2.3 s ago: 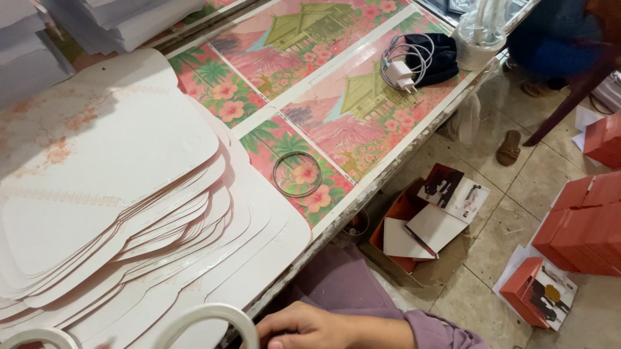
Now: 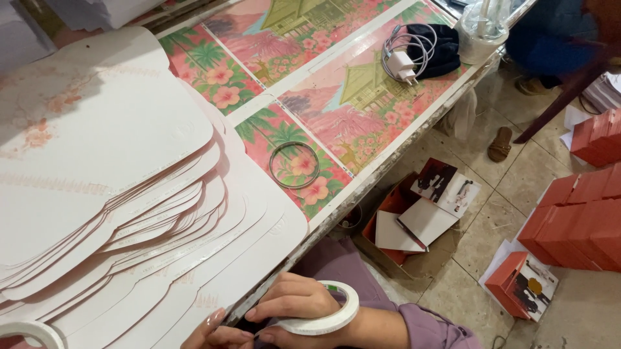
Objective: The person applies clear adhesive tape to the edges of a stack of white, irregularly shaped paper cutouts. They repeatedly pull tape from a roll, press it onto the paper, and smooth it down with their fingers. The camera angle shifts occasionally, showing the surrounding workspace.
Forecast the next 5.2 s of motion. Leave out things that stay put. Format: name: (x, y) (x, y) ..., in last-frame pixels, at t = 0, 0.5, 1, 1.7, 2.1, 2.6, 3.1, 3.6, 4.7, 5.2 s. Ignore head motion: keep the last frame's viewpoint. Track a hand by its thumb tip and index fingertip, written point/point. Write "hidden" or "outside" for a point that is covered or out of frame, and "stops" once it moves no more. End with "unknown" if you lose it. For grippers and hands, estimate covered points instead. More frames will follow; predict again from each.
thin white tape roll: (318, 308) (314, 308) (320, 313) (269, 268) (282, 263) (312, 241) (313, 247) (299, 296) (332, 268) (313, 293)
small metal cutter blade: hidden hidden hidden (171, 285) (194, 269) (233, 230) (231, 241) (195, 307) (220, 276) (213, 290)
right hand: (261, 336)/(251, 315) (260, 336)/(249, 314) (262, 332)/(259, 326) (215, 263)/(219, 266) (227, 251)/(227, 244) (259, 220)/(269, 223) (261, 227)/(264, 217) (245, 279)/(253, 282) (276, 242)/(282, 238) (257, 281)/(262, 277)

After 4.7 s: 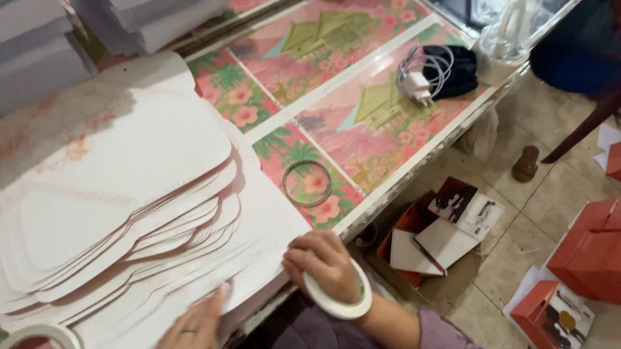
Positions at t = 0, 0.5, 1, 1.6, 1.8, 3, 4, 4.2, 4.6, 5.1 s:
thin white tape roll: (337, 288) (316, 313) (287, 325) (332, 286) (330, 282) (313, 305) (314, 297) (299, 336) (285, 322) (332, 291)
small metal cutter blade: (228, 289) (220, 302) (210, 318) (264, 265) (270, 259) (211, 311) (237, 273) (273, 266) (210, 320) (242, 297)
left hand: (225, 333)/(226, 285) (282, 303)/(266, 296) outside/(209, 325) (261, 303)/(267, 273) (262, 284)/(268, 267) (204, 330)/(214, 311) (267, 309)/(236, 277) (292, 312)/(264, 268) outside/(214, 325) (230, 332)/(246, 301)
right hand: (283, 259)/(288, 255) (262, 297)/(267, 293) (238, 300)/(243, 302) (286, 255)/(297, 258) (285, 250)/(295, 250) (267, 275)/(270, 273) (272, 271)/(275, 258) (261, 302)/(268, 297) (236, 303)/(240, 305) (283, 260)/(294, 261)

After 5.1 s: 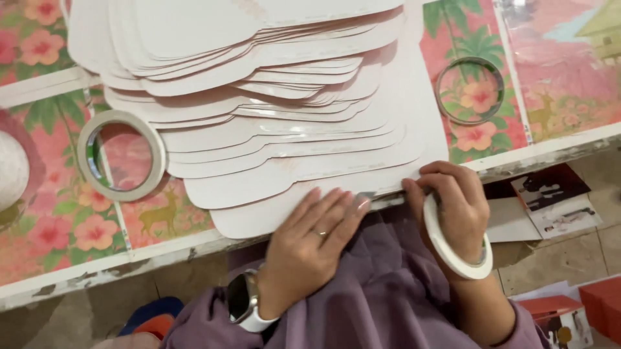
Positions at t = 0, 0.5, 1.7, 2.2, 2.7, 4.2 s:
thin white tape roll: (457, 237) (450, 232) (458, 229) hidden hidden (455, 219)
small metal cutter blade: (365, 198) (322, 133) (320, 195) (346, 184) (367, 174) (353, 144)
stack of white paper cutouts: (267, 92) (259, 37) (262, 78) stops
left hand: (342, 227)/(366, 204) (295, 158)/(322, 135) (304, 216)/(325, 199) (354, 182)/(370, 176) (367, 198)/(368, 174) (334, 169)/(353, 146)
right hand: (408, 177)/(421, 184) (391, 171)/(404, 161) (408, 174)/(416, 178) unknown

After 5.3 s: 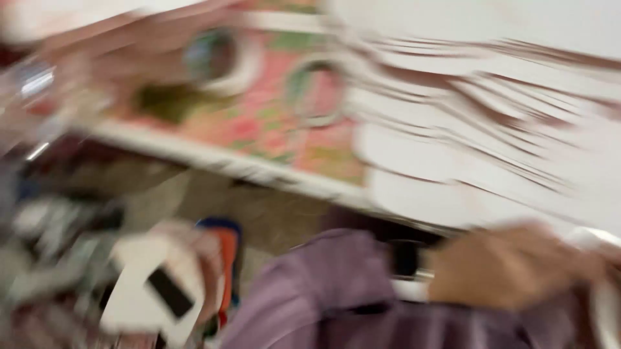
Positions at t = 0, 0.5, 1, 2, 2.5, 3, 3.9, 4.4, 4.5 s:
thin white tape roll: (604, 315) hidden hidden outside outside outside (613, 312) (592, 310) (588, 310)
small metal cutter blade: hidden hidden hidden (595, 210) (542, 178) (526, 173) (467, 164) (392, 173) (389, 164)
stack of white paper cutouts: (490, 107) (490, 107) (490, 107) (490, 107) (493, 75) (494, 66) (493, 74) stops

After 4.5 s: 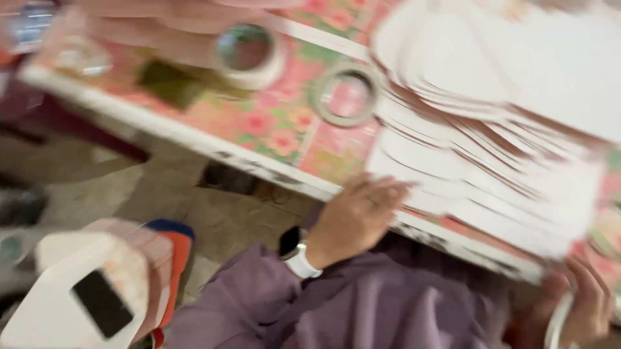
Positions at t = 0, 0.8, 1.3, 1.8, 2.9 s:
thin white tape roll: (560, 320) (552, 283) (602, 320) (588, 317) (561, 300)
small metal cutter blade: (411, 185) (483, 204) (493, 208) (573, 238) (481, 189)
left hand: (393, 207)/(413, 189) (455, 221)/(480, 207) (467, 223)/(494, 210) (527, 256)/(572, 244) (458, 212)/(481, 194)
right hand: (562, 273)/(571, 260) (492, 236)/(490, 233) (562, 252)/(565, 240) (558, 256)/(560, 251) (523, 235)/(513, 244)

